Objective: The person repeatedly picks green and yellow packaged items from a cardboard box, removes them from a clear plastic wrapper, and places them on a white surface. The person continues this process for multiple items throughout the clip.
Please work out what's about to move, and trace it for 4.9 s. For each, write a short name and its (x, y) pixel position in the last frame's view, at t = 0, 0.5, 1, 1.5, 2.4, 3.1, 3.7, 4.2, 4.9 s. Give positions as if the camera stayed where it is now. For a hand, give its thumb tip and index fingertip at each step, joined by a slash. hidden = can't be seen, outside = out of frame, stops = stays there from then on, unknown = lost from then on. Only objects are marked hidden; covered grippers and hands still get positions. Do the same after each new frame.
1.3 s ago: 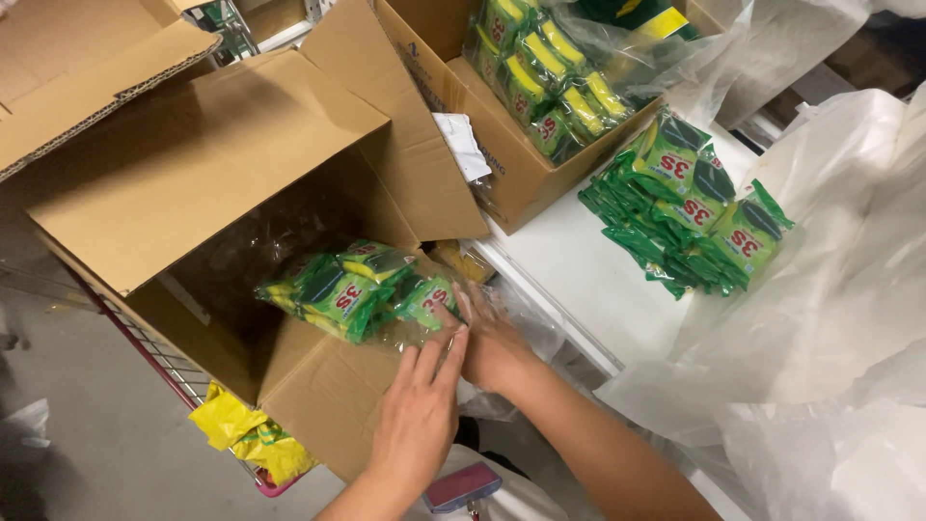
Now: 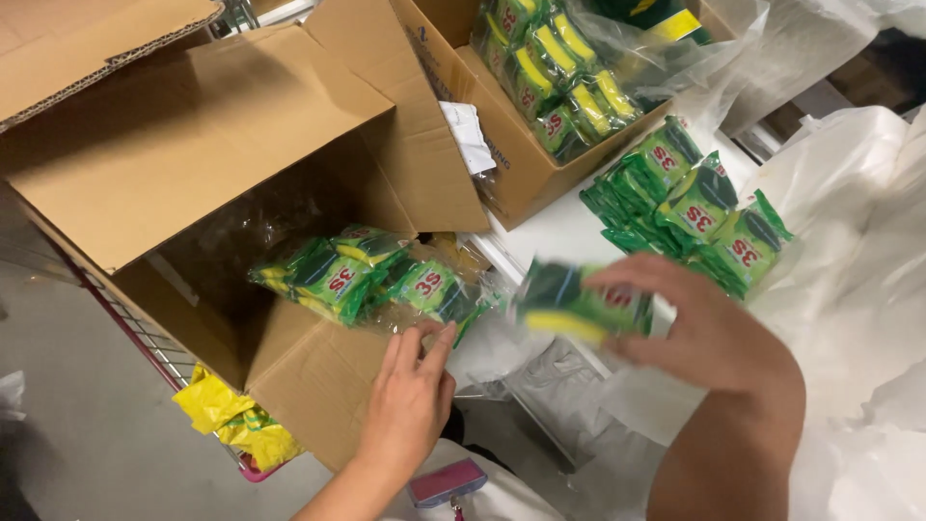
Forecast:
clear plastic bag of sponge packs: (369, 287) (385, 283) (375, 284) (379, 286) (385, 279) (393, 282) (399, 285) (403, 284) (399, 274)
green and yellow sponge pack: (583, 304) (486, 359) (445, 294) (447, 291) (453, 281) stops
green and yellow sponge pack: (750, 243) (750, 243) (750, 243) (750, 243) (737, 223) (472, 358) (432, 330) (418, 325) (401, 306)
left hand: (443, 381)/(449, 327) (438, 401)/(451, 333) (438, 408)/(455, 340) (446, 385)/(461, 321) (440, 377)/(451, 312) (422, 402)/(455, 331) (458, 396)/(476, 329) (475, 397)/(491, 330) (445, 370)/(462, 309)
right hand: (610, 343)/(593, 278) (469, 388)/(470, 340) (459, 336)/(447, 289) (471, 326)/(470, 290) (703, 247)/(747, 238) (469, 373)/(461, 334) (480, 384)/(474, 331) (459, 355)/(444, 330) (662, 224)/(725, 212)

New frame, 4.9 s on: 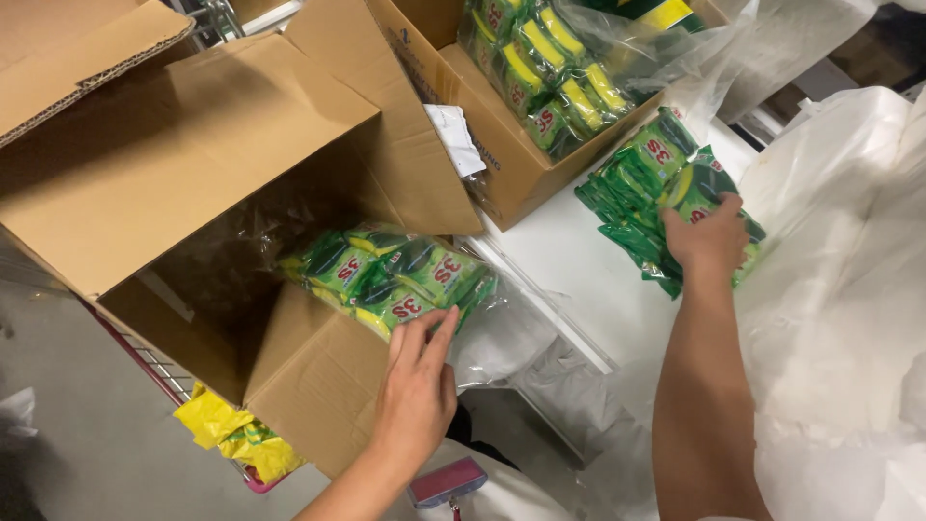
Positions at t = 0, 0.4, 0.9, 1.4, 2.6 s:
clear plastic bag of sponge packs: (388, 278) (382, 282) (375, 283) (371, 288) (352, 307)
green and yellow sponge pack: (699, 195) (526, 361) (397, 315) (372, 318) hidden
left hand: (438, 371)/(453, 310) (442, 378)/(451, 315) (423, 385)/(443, 322) (427, 394)/(448, 333) (349, 376)/(328, 372)
right hand: (660, 212)/(725, 196) (578, 406)/(541, 347) (439, 354)/(417, 314) (421, 350)/(406, 320) (481, 353)/(478, 335)

